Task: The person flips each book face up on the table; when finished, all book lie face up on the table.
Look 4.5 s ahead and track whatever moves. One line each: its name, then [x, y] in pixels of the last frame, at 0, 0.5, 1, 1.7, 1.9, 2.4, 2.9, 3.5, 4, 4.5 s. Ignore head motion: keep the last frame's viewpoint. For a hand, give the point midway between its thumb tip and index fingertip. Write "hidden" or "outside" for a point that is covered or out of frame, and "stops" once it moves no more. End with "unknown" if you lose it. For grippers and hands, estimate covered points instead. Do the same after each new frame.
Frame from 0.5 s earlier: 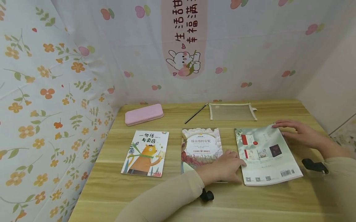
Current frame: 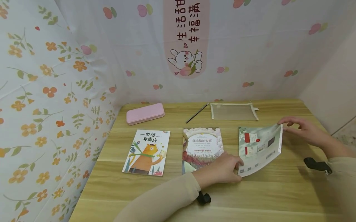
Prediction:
white magazine with dark cover picture: [260, 149] [260, 142] [260, 131] [265, 139] [265, 147] [265, 156] stops
left hand: [245, 173] [239, 166] [237, 157] [241, 157] [244, 166] [250, 180] [249, 179] [229, 149] [231, 151] [235, 160]
right hand: [285, 127] [288, 124] [290, 116] [286, 121] [280, 127] [275, 133] [270, 135] [286, 154] [295, 166] [295, 155]

